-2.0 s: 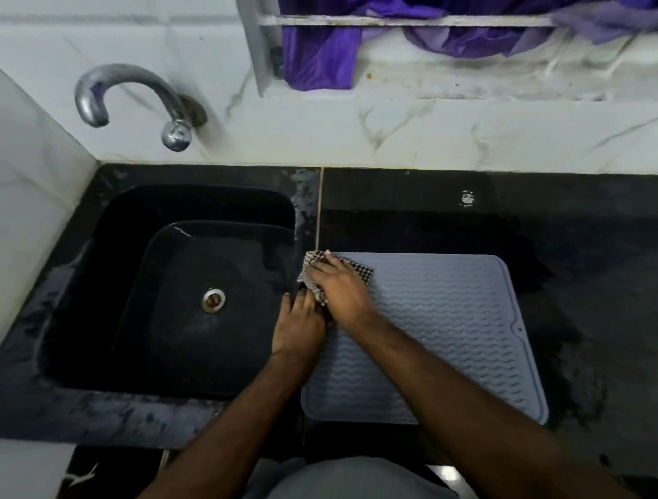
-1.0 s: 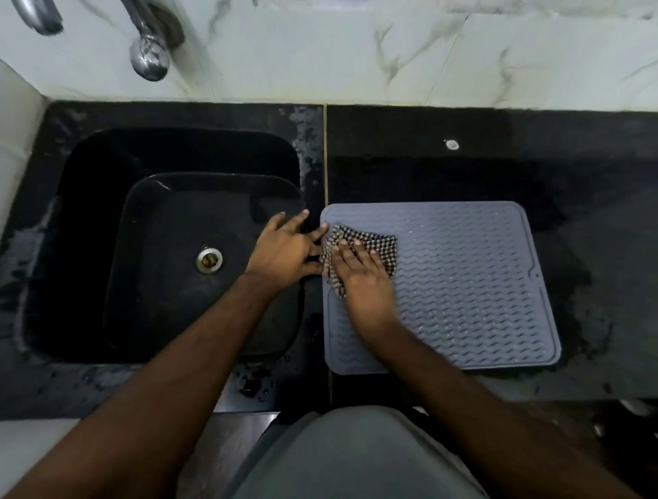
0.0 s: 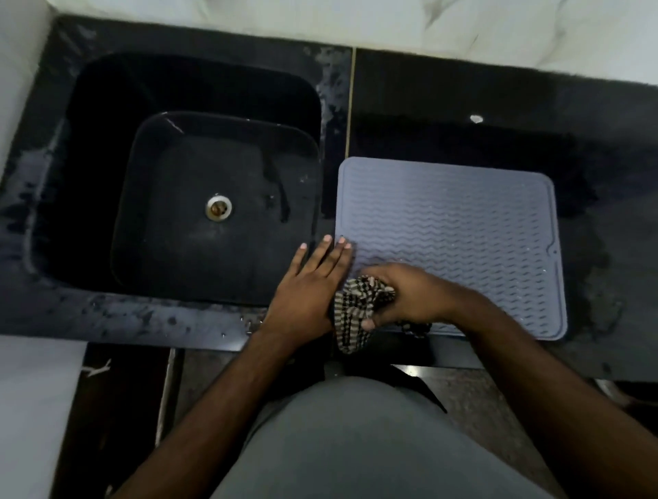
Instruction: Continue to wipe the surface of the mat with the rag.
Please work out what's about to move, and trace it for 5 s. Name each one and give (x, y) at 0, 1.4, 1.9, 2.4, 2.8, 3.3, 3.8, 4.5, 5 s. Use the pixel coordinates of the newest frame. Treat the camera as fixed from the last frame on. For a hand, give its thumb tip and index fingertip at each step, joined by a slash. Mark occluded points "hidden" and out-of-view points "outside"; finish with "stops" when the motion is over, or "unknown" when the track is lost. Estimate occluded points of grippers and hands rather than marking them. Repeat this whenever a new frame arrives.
black-and-white checkered rag: (364, 311) (395, 302) (400, 165) (414, 294) (423, 230) (414, 186) (452, 217) (388, 215) (497, 229)
left hand: (353, 308)/(347, 244) (367, 329)/(349, 227) (362, 330)/(348, 228) (419, 316)/(382, 227) (424, 315)/(383, 227) (419, 316)/(392, 229) (417, 318)/(393, 229) (418, 314)/(380, 241) (413, 315)/(388, 230)
right hand: (362, 328)/(359, 297) (383, 308)/(380, 284) (396, 162)/(399, 143) (407, 291)/(398, 265) (417, 223)/(411, 202) (412, 177)/(413, 159) (442, 207)/(422, 204) (381, 229)/(358, 218) (497, 242)/(478, 234)

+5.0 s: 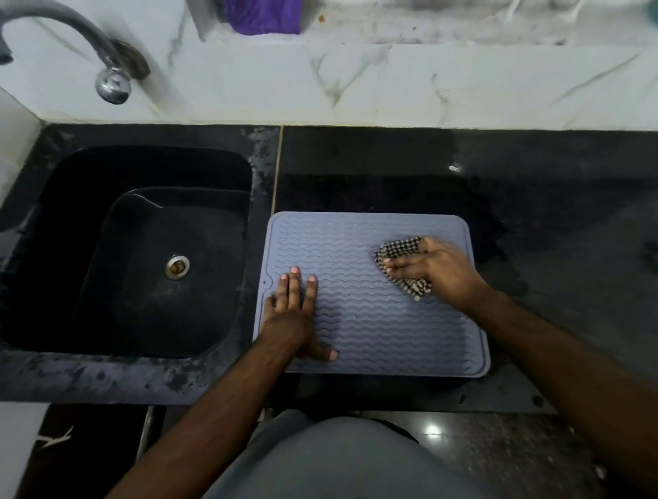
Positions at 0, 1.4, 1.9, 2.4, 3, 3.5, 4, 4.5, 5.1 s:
black-and-white checkered rag: (405, 265) (374, 284) (386, 201) (392, 339) (433, 346) (426, 268) (462, 204) (422, 331) (509, 273)
left hand: (335, 356)/(309, 274) (368, 361)/(336, 267) (375, 339)/(342, 265) (368, 345)/(343, 269) (407, 348)/(392, 273) (408, 353)/(389, 277) (404, 308)/(389, 274) (386, 356)/(379, 271) (387, 355)/(380, 272)
right hand: (408, 278)/(388, 272) (361, 266)/(356, 261) (392, 205)/(388, 183) (399, 369)/(374, 354) (426, 329)/(418, 309) (419, 246)/(412, 242) (439, 220)/(453, 208) (445, 321)/(446, 311) (507, 281)/(519, 269)

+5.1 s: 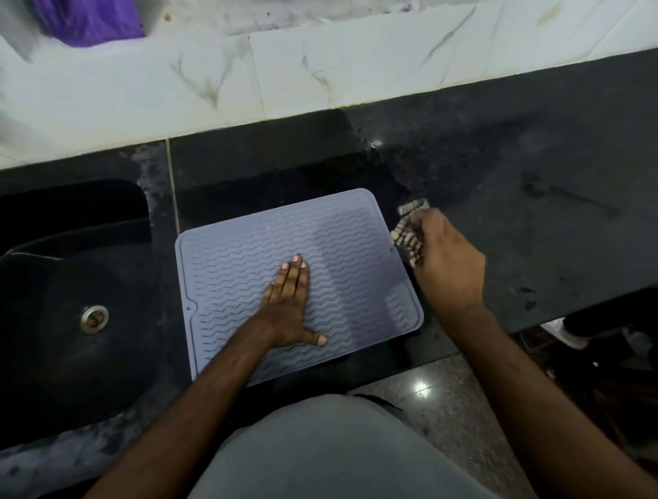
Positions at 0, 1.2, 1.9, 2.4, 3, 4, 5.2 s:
black-and-white checkered rag: (409, 231) (393, 262) (366, 367) (262, 292) (143, 290) (102, 352) (180, 358)
left hand: (329, 340)/(303, 263) (337, 337)/(324, 265) (335, 331)/(324, 265) (215, 247)/(241, 252) (100, 243)/(141, 258) (52, 350)/(100, 337) (158, 372)/(140, 383)
right hand: (410, 239)/(417, 225) (389, 283)/(383, 257) (353, 337)/(359, 339) (236, 244)/(233, 243) (93, 284)/(111, 266) (60, 271)/(68, 272) (154, 344)/(153, 304)

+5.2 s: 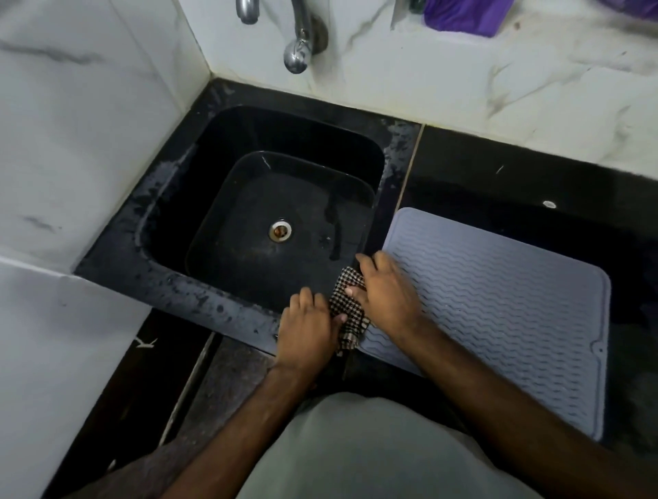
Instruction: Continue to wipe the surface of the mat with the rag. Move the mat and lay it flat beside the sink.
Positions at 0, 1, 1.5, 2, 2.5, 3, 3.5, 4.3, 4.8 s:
black-and-white checkered rag: (347, 307) (360, 301) stops
grey ribbed silicone mat: (487, 317) (487, 317) (492, 319) (503, 307) (492, 248) (501, 201) (494, 202) (499, 203) (502, 206)
left hand: (343, 309)/(321, 307) (458, 276)/(423, 238) (429, 271)/(391, 250) (407, 215)/(406, 235) (412, 166)/(397, 180) (431, 127)/(407, 136) (455, 181)/(440, 156) (455, 183)/(437, 156) (460, 185)/(441, 158)
right hand: (347, 285)/(360, 255) (544, 308)/(558, 293) (580, 328)/(614, 320) (646, 296)/(632, 321) (621, 227)/(613, 243) (605, 189)/(607, 200) (504, 186)/(525, 168) (513, 186)/(532, 167) (518, 190)/(536, 171)

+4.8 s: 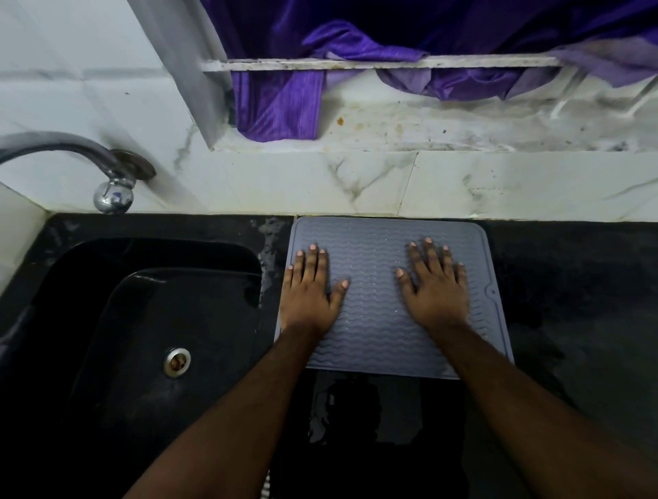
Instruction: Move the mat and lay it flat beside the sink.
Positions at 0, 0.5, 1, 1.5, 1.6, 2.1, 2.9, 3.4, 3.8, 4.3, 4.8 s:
left hand: (343, 280)/(320, 252) (346, 279)/(322, 250) (348, 278)/(323, 248) (333, 299)/(299, 267) (331, 299)/(300, 269) (331, 291)/(299, 260) (317, 365)/(285, 339) (315, 362)/(284, 341) (313, 363)/(288, 345) (314, 362)/(289, 345) (321, 334)/(302, 313)
right hand: (402, 271)/(416, 244) (406, 269)/(418, 242) (407, 267)/(418, 240) (357, 298)/(368, 269) (359, 300)/(371, 268) (357, 291)/(370, 259) (317, 339)/(314, 311) (319, 342)/(313, 311) (323, 342)/(314, 311) (324, 343)/(313, 315) (351, 305)/(361, 277)

